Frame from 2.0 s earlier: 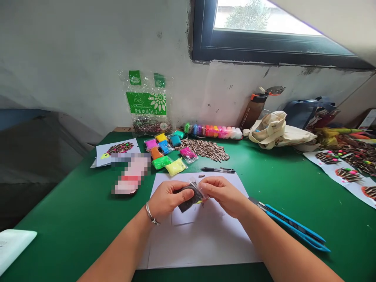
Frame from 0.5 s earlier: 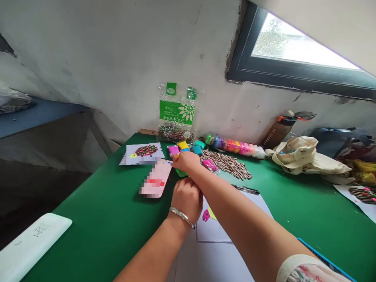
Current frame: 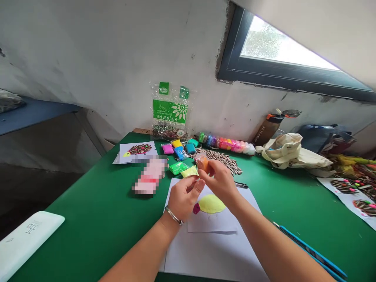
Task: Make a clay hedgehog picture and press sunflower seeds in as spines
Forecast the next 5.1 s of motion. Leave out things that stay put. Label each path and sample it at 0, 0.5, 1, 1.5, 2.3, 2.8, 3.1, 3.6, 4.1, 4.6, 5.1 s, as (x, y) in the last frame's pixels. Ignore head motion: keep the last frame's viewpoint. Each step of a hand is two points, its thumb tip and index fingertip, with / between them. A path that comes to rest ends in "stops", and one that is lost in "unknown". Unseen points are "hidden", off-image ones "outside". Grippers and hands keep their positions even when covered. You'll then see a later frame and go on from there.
orange clay packet: (203, 164) (207, 191) (214, 198) (213, 198) (213, 200) (213, 199) (214, 199) (214, 200) (214, 199) (215, 201) (214, 206)
left hand: (204, 180)/(204, 177) (222, 195)/(213, 183) (227, 203)/(225, 209) (225, 202)/(218, 211) (224, 201)/(213, 215) (222, 201)/(222, 207) (220, 200)/(221, 208) (218, 203)/(225, 203) (218, 201)/(222, 205) (219, 202)/(219, 202) (217, 202)/(218, 201)
right hand: (202, 170)/(208, 175) (223, 196)/(218, 186) (230, 197)/(224, 190) (228, 199)/(221, 192) (228, 200)/(223, 198) (230, 203)/(223, 205) (229, 203)/(221, 202) (225, 203)/(220, 200) (226, 202)/(219, 200) (222, 200)/(218, 202) (217, 203)/(214, 203)

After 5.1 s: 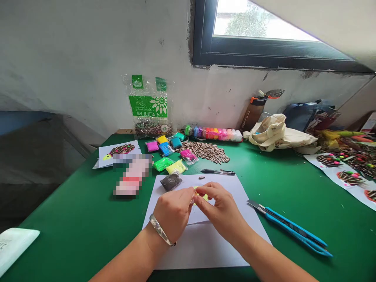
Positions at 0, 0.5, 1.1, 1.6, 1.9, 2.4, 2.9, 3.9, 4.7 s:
orange clay packet: (193, 200) (195, 201) (194, 198) (189, 190) (182, 183) (189, 188) (189, 188) (180, 181) (180, 181)
small orange clay piece: hidden hidden hidden (199, 191) (204, 183) (199, 189) (195, 190) (199, 189) (195, 190)
left hand: (194, 196)/(197, 194) (197, 199)/(200, 196) (196, 197)/(198, 200) (191, 191)/(193, 189) (185, 183)/(185, 183) (191, 189)/(193, 188) (191, 189)/(194, 187) (203, 198)/(201, 181) (202, 194)/(202, 184)
right hand: (195, 196)/(192, 196) (200, 198)/(198, 202) (198, 195)/(199, 202) (204, 189)/(204, 194) (213, 177)/(209, 181) (200, 188)/(205, 188) (194, 195)/(196, 197) (205, 183)/(204, 184) (198, 189)/(193, 187)

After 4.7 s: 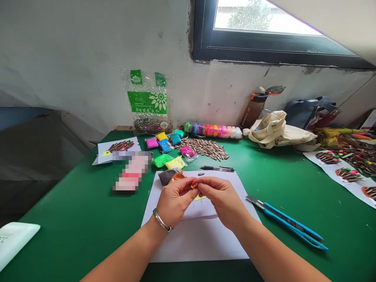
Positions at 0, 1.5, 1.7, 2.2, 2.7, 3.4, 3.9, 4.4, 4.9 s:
small orange clay piece: (194, 186) (195, 185) (197, 185) (196, 185) (196, 187) (197, 189) (196, 186) (196, 190) (202, 181)
left hand: (201, 190)/(201, 180) (197, 179)/(198, 192) (200, 182)/(198, 191) (200, 184)/(198, 191) (201, 186)/(199, 193) (202, 188)/(199, 195) (201, 186)/(198, 189) (200, 186)/(196, 194) (195, 182)/(190, 187)
right hand: (198, 185)/(192, 182) (198, 185)/(196, 190) (200, 183)/(196, 186) (198, 187)/(193, 188) (200, 188)/(195, 188) (202, 191)/(198, 197) (199, 187)/(194, 185) (200, 191)/(198, 197) (203, 178)/(205, 183)

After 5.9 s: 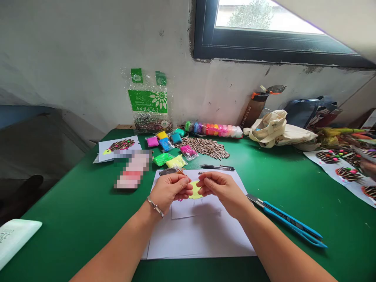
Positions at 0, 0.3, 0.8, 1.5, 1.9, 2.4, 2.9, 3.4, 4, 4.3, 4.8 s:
small orange clay piece: (201, 179) (202, 180) (203, 178) (202, 178) (200, 179) (200, 183) (203, 197) (202, 198) (202, 200) (201, 201) (200, 198)
left hand: (194, 178)/(191, 181) (194, 178)/(190, 183) (193, 177)/(188, 182) (192, 175)/(188, 180) (191, 173)/(186, 182) (191, 176)/(185, 186) (191, 181)/(188, 195) (191, 181)/(191, 192) stops
right hand: (202, 178)/(199, 180) (201, 179)/(202, 185) (203, 177)/(202, 184) (204, 179)/(200, 180) (202, 182)/(197, 181) (203, 184)/(201, 191) (207, 197)/(204, 203) (204, 197)/(202, 203) (212, 201)/(203, 200) (210, 206)/(201, 206) (210, 204)/(200, 203)

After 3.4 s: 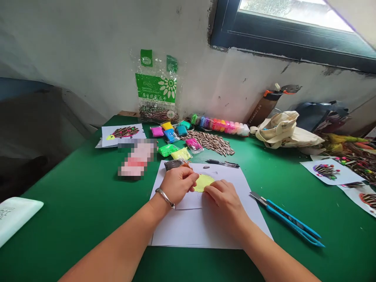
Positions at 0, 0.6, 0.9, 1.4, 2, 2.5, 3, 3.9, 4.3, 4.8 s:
left hand: (199, 174)/(198, 184) (198, 174)/(197, 184) (197, 174)/(197, 184) (197, 174)/(197, 183) (198, 195)/(202, 196) (196, 197)/(203, 194) (199, 194)/(199, 198) (194, 181)/(194, 188) (193, 175)/(193, 183) (199, 175)/(200, 173)
right hand: (209, 190)/(206, 196) (217, 195)/(208, 193) (216, 199)/(206, 199) (215, 198)/(205, 196) (215, 201)/(212, 209) (214, 203)/(208, 207) (217, 200)/(208, 201) (214, 198)/(206, 199) (217, 201)/(206, 200) (216, 190)/(208, 188)

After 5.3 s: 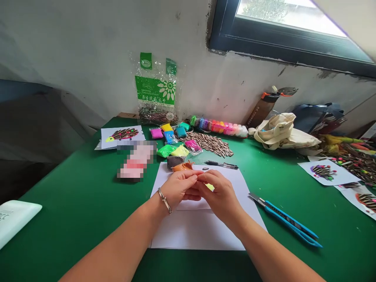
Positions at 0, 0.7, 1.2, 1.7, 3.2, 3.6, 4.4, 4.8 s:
small orange clay piece: (196, 177) (196, 187) (195, 194) (196, 196) stops
left hand: (202, 174)/(207, 174) (191, 182)/(194, 189) (190, 195)/(189, 204) (190, 197)/(191, 203) (193, 202)/(189, 209) (188, 195)/(186, 202) (191, 201)/(186, 211) (192, 201)/(187, 211)
right hand: (199, 181)/(194, 183) (202, 192)/(199, 197) (201, 196)/(199, 201) (203, 201)/(198, 205) (210, 199)/(205, 206) (209, 202)/(198, 202) stops

